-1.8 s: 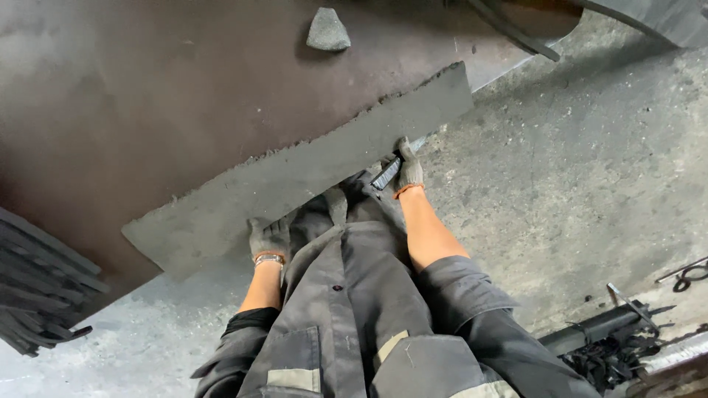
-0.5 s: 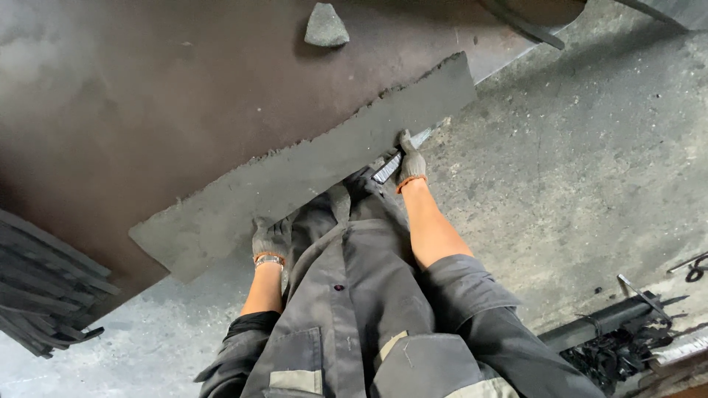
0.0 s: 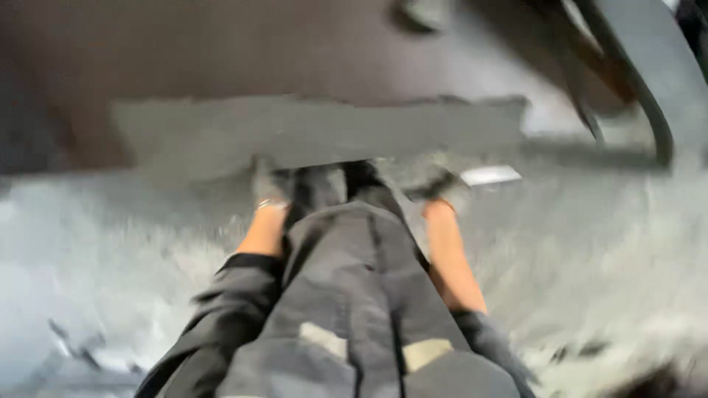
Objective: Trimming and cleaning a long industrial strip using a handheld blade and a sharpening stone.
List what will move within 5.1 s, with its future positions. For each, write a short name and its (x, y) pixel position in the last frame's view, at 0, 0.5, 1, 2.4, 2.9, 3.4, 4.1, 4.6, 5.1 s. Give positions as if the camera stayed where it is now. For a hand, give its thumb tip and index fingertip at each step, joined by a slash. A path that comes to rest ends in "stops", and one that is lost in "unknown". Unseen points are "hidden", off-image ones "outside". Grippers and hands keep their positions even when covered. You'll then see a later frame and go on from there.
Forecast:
long grey rubber sheet: (326, 133) (313, 145) (303, 141) (299, 136) (307, 128) (253, 123) (266, 115) (279, 112) (284, 109)
black-handled knife: (470, 179) (420, 117) (324, 142) (328, 140) (339, 139) (409, 166) (455, 178) (478, 139) (433, 163)
left hand: (260, 158)/(273, 152) (252, 163)/(264, 167) (272, 150)/(283, 159) (257, 147)/(269, 155) (300, 139)/(305, 146) (266, 144)/(275, 140) (258, 135)/(269, 137) stops
right hand: (442, 172)/(437, 175) (410, 139)/(413, 142) (324, 166)/(333, 166) (327, 163)/(336, 164) (336, 160)/(342, 161) (396, 179)/(396, 182) (452, 184)/(457, 183) (485, 150)/(485, 147) (442, 167)/(446, 169)

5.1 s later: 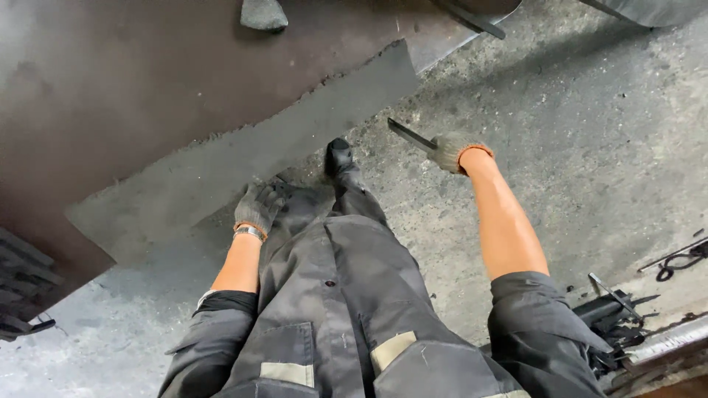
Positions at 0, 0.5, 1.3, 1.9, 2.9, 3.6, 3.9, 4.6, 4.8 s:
long grey rubber sheet: (254, 153) (247, 158) (245, 184) (191, 246) (179, 288) (194, 302) stops
black-handled knife: (426, 145) (407, 166) (322, 174) (245, 204) (243, 211) (252, 210) (269, 196) (253, 186) (286, 175)
left hand: (251, 185)/(264, 181) (254, 186)/(269, 181) (263, 176)/(275, 174) (269, 185)/(288, 191) (239, 202)/(255, 187) (248, 202)/(262, 188) (254, 194)/(260, 184) (267, 173)/(269, 171) (272, 180)/(275, 167)
right hand: (437, 146)/(442, 146) (411, 177)/(425, 178) (321, 185)/(341, 177) (255, 208)/(266, 193) (259, 213)/(262, 202) (266, 211)/(268, 202) (280, 200)/(279, 191) (283, 186)/(281, 177) (304, 178)/(304, 167)

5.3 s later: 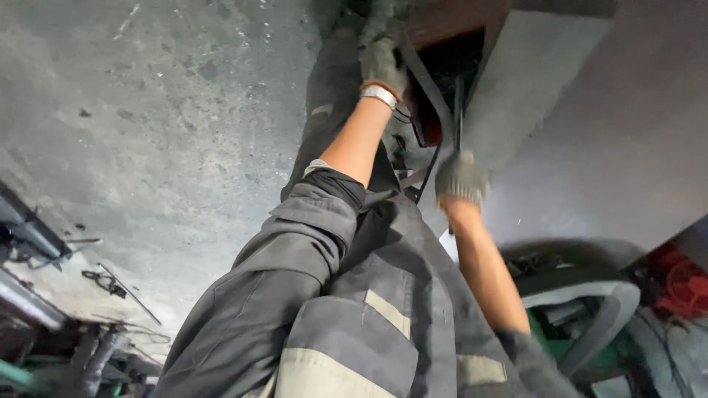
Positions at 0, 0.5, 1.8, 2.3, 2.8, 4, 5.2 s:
black-handled knife: (459, 135) (456, 118) (448, 115) (446, 131) (461, 172) (478, 175) (469, 150)
narrow rubber strip: (435, 97) (424, 83) (426, 83) (420, 67) (417, 91) (449, 90) (430, 101)
left hand: (396, 48)/(388, 37) (367, 24)/(366, 26) (436, 111)/(432, 105) (426, 95)/(420, 95) (411, 103)/(414, 97) (427, 95)/(432, 90) (447, 137)/(445, 133)
right hand: (446, 172)/(450, 182) (445, 193)/(449, 201) (447, 142)/(453, 146) (442, 156)/(452, 155) (459, 190)/(465, 194) (476, 194)/(482, 201) (462, 190)/(467, 196)

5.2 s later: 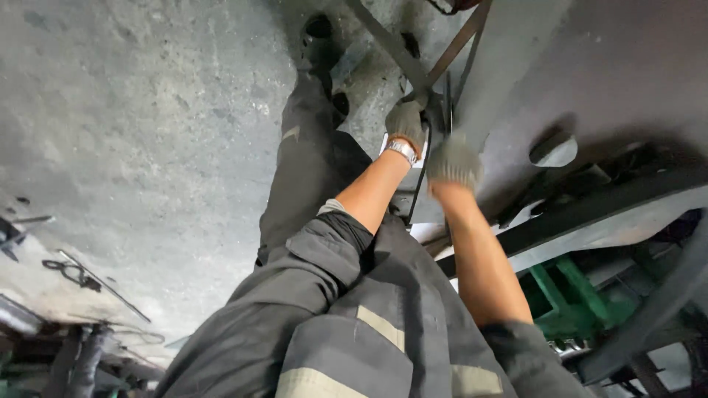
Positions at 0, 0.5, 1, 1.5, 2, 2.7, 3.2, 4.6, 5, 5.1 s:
black-handled knife: (449, 119) (451, 115) (450, 126) (445, 122) (439, 138) (430, 158) (423, 143) (430, 173) (424, 159) (410, 147)
narrow rubber strip: (409, 66) (431, 75) (427, 72) (417, 69) (416, 68) (401, 63) (395, 66) (398, 85) (381, 129) (390, 143)
left hand: (425, 106)/(423, 102) (428, 108)/(430, 105) (435, 104)/(432, 103) (427, 104)/(428, 96) (434, 125)/(428, 125) (414, 99)/(416, 96) (404, 89)/(405, 85) (408, 102)/(408, 102) (380, 206)/(379, 180) (398, 246)/(395, 210)
right hand: (441, 162)/(445, 168) (442, 136)/(450, 136) (442, 161)/(450, 162) (435, 168)/(442, 167) (430, 158)/(440, 163) (429, 172)/(434, 177) (426, 165)/(432, 169) (425, 189)/(440, 189) (433, 184)/(434, 183) (428, 174)/(425, 169)

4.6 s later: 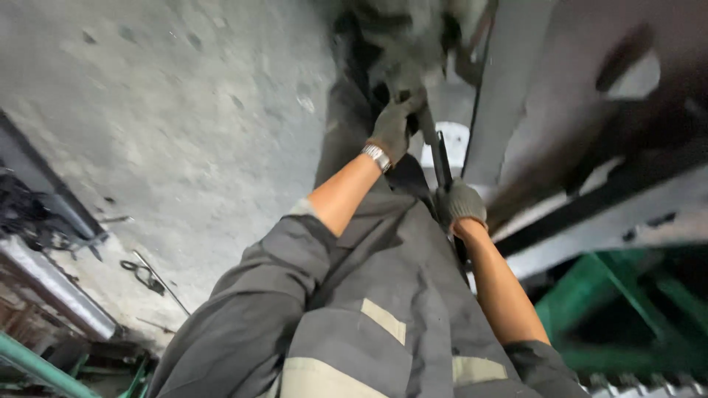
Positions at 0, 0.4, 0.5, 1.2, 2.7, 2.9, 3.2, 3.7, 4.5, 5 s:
black-handled knife: (444, 171) (437, 154) (424, 143) (502, 1) (442, 165) (445, 211) (408, 231) (393, 256) (435, 235) (410, 247)
grey sharpening stone: (633, 75) (633, 75) (633, 75) (633, 75) (633, 75) (633, 75) (633, 75) (440, 240) (449, 222) (459, 233)
narrow rubber strip: (416, 88) (393, 117) (398, 125) hidden outside hidden hidden hidden hidden hidden
left hand: (421, 95)/(421, 97) (380, 171)/(383, 151) (391, 199)/(392, 169) unknown
right hand: (438, 187)/(454, 189) (445, 179)/(447, 180) (441, 170)/(439, 167) (497, 33)/(491, 47) (438, 171)/(439, 165) (438, 207)/(437, 197) (392, 228)/(403, 227) (384, 261)/(389, 249) (421, 252)/(420, 237) (396, 261)/(399, 245)

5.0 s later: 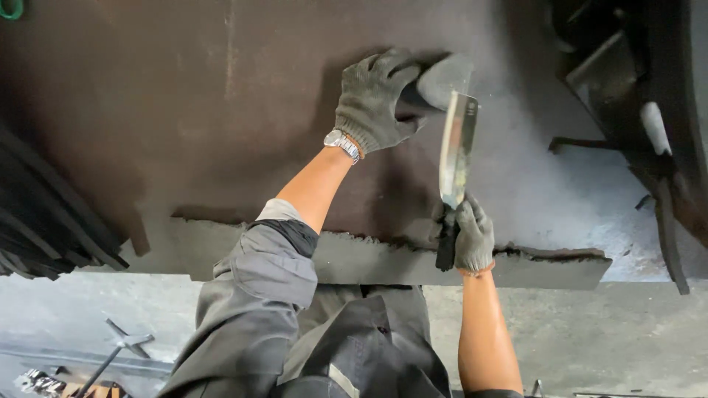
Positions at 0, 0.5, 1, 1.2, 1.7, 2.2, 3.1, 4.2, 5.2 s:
black-handled knife: (456, 171) (463, 174) (441, 188) (444, 171) (455, 103) (447, 148) (445, 168) (459, 167) (456, 108)
grey sharpening stone: (445, 82) (448, 86) (442, 89) (448, 88) (454, 94) (459, 93) (457, 89) (463, 70) (452, 79)
left hand: (418, 123)/(414, 63) (416, 115)/(419, 56) (433, 117)/(435, 41) (435, 115)/(445, 50) (424, 112)/(441, 47) (432, 114)/(446, 58) (435, 107)/(447, 55) (440, 103)/(434, 56) (431, 112)/(428, 39)
right hand: (462, 205)/(452, 188) (468, 205)/(458, 187) (451, 215)/(441, 196) (454, 199)/(442, 190) (442, 147)/(461, 123) (459, 173)/(444, 177) (460, 192)/(445, 188) (474, 192)/(456, 182) (452, 155)/(463, 134)

